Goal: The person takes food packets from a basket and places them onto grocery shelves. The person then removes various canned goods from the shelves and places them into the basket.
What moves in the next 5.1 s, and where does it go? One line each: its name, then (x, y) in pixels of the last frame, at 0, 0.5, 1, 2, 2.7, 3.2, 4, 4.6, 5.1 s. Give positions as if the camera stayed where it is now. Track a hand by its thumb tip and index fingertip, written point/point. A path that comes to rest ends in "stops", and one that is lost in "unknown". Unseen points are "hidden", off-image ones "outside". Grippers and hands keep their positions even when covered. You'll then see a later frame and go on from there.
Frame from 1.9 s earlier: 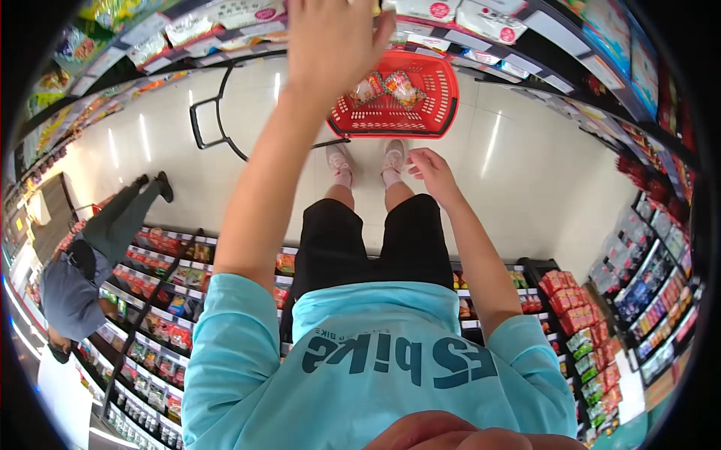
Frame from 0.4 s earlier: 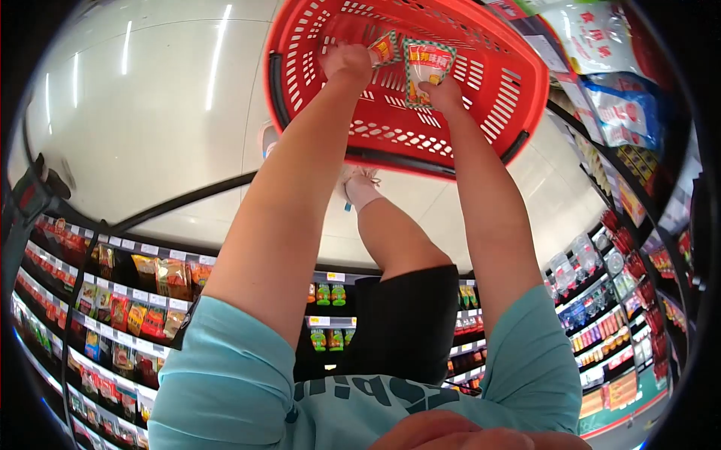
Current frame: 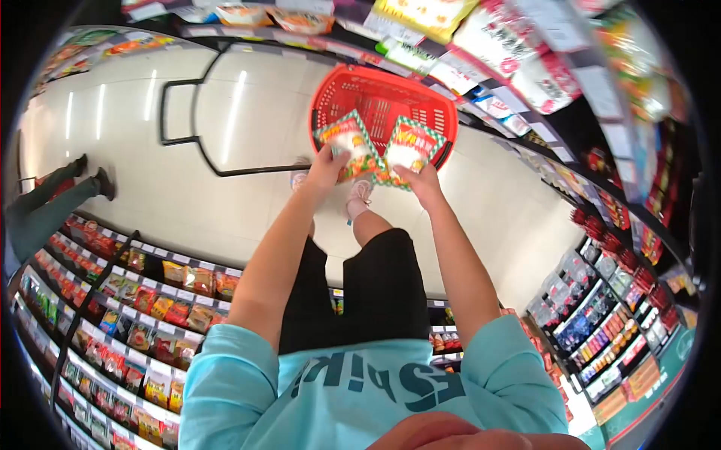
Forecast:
green-checkered seasoning packet: (351, 146) outside outside (655, 338) (685, 214) (681, 149) hidden (656, 85) (645, 78)
green-checkered seasoning packet: (410, 152) (545, 440) hidden (646, 351) (669, 141) (675, 178) hidden (674, 135) (650, 110)
left hand: (347, 155)/(343, 149) (324, 430)/(334, 369) outside/(484, 438) (608, 354)/(604, 296) (510, 330)/(484, 272) (554, 294)/(545, 240) (634, 95)/(621, 25) unknown
right hand: (396, 169)/(400, 158) (500, 361)/(513, 313) outside/(567, 432) (616, 326)/(622, 292) (667, 135)/(655, 117) (683, 173)/(668, 154) unknown

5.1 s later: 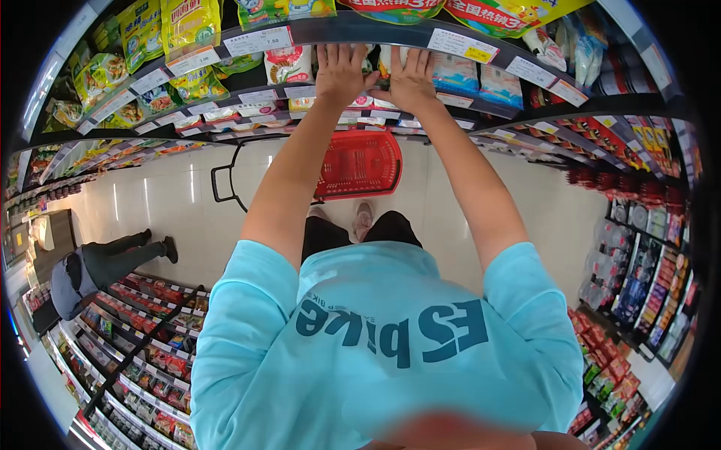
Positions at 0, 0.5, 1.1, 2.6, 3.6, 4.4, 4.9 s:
green-checkered seasoning packet: (363, 58) (348, 61) stops
red shopping basket with black handle: (356, 164) (356, 164) (356, 164) (350, 164) (403, 175) (458, 179) (481, 187)
left hand: (377, 75)/(361, 41) (301, 212)/(291, 202) (282, 244)/(283, 245) (223, 191)/(218, 186) (308, 190)/(306, 184) (384, 172)/(381, 164) (428, 176)/(416, 164)
right hand: (371, 91)/(397, 43) (417, 207)/(425, 206) (425, 299)/(424, 299) (408, 297)/(409, 300) (438, 336)/(433, 333) (505, 319)/(498, 319) (547, 286)/(541, 286)

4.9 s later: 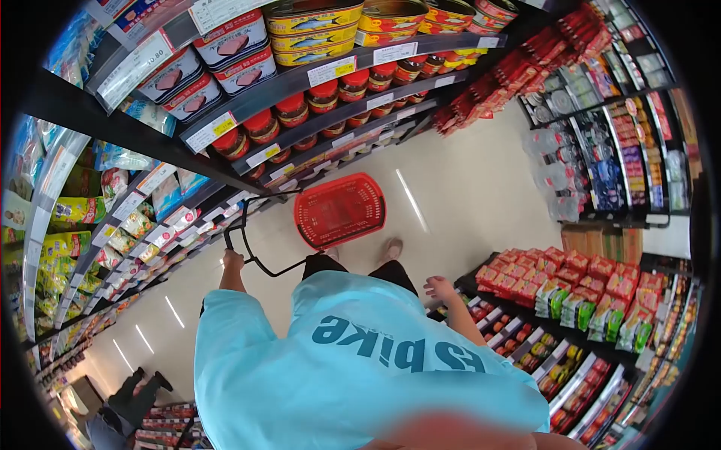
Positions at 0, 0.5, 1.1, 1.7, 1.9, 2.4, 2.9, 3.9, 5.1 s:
yellow oval fish can: (313, 16) (313, 16) (313, 16) (307, 10) (309, 12) (315, 10) (355, 109) (333, 218) (317, 215)
left hand: (240, 256)/(228, 252) (289, 288)/(286, 288) (321, 310)/(318, 311) (292, 303)/(291, 303) (289, 301)/(288, 301) (287, 306)/(284, 305) (286, 309)/(282, 308) (341, 302)/(327, 298) (341, 310)/(328, 306)
right hand: (428, 279)/(425, 281) (440, 226)/(438, 229) (384, 47)/(391, 9) (335, 33)/outside (335, 33)/outside (340, 29)/outside (364, 139)/(368, 100) (332, 224)/(338, 224) (357, 230)/(359, 221)

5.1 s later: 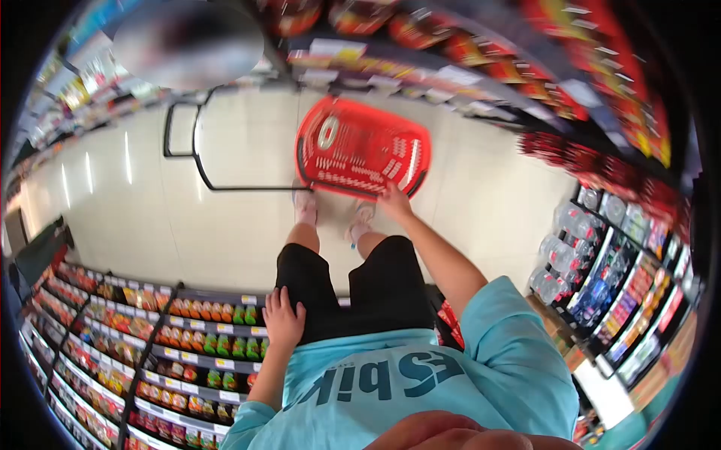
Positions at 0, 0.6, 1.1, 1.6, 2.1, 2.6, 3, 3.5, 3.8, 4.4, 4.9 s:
yellow oval fish can: hidden hidden hidden hidden hidden (619, 404) (552, 357) (375, 208) (343, 154) (330, 134) (328, 133)
right hand: (378, 196)/(386, 184) (471, 296)/(472, 285) (465, 325)/(461, 322) (467, 324)/(461, 322) (468, 319)/(462, 315) (593, 394)/(601, 351) (550, 363)/(543, 317) (379, 211)/(379, 197) (346, 157)/(349, 156) (332, 138)/(334, 139) (334, 143)/(344, 142)

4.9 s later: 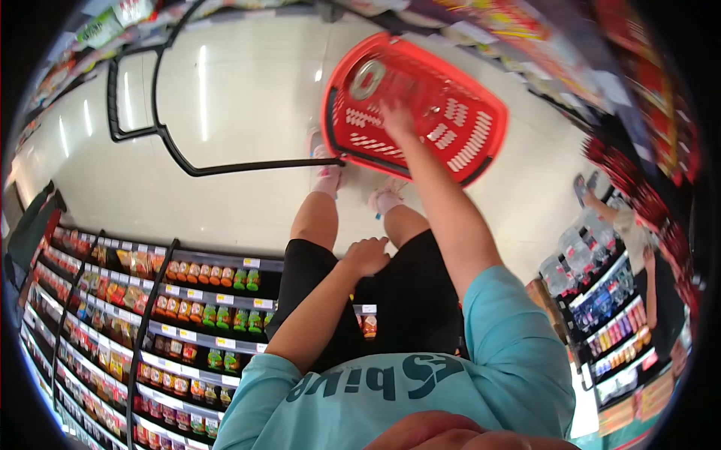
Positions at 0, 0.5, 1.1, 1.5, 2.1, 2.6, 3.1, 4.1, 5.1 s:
yellow oval fish can: hidden hidden hidden hidden hidden (423, 131) (369, 93) (371, 86) (371, 86)
left hand: (386, 256)/(384, 242) (440, 387)/(447, 364) outside outside outside (394, 291)/(395, 274) (381, 303)/(381, 283) (402, 314)/(399, 298) outside
right hand: (380, 99)/(393, 98) (516, 276)/(503, 260) unknown

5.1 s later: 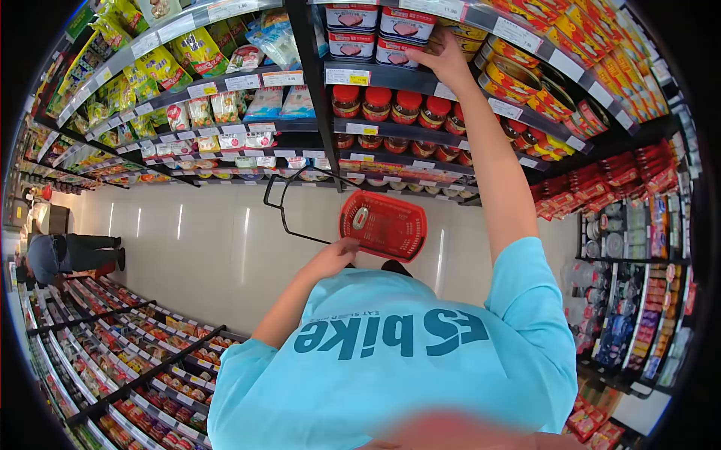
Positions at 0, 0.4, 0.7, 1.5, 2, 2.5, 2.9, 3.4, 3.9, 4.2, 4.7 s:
rectangular luncheon meat tin: (407, 26) (406, 26) (407, 27) (410, 28) (415, 30) (416, 30) (410, 29) (410, 31) (403, 34) (407, 43) (360, 171)
rectangular luncheon meat tin: (399, 54) (398, 55) (399, 55) (399, 57) (398, 57) (399, 58) (401, 57) (400, 59) (397, 55) (395, 124) (390, 191)
left hand: (352, 253)/(357, 245) (329, 245)/(335, 238) (323, 241)/(330, 234) (320, 245)/(327, 238) (321, 247)/(326, 240) (322, 246)/(326, 240) (321, 245)/(326, 239) (321, 245)/(325, 240) (323, 246)/(327, 241) (328, 237)/(334, 231) (361, 191)/(360, 154)
right hand: (409, 52)/(425, 25) (405, 46)/(415, 27) (405, 46)/(418, 28) (406, 51)/(422, 34) (407, 51)/(418, 31) (409, 50)/(417, 32) (409, 49)/(417, 30) (404, 53)/(410, 34) (397, 58)/(415, 34) (399, 64)/(421, 36) (373, 196)/(373, 165)

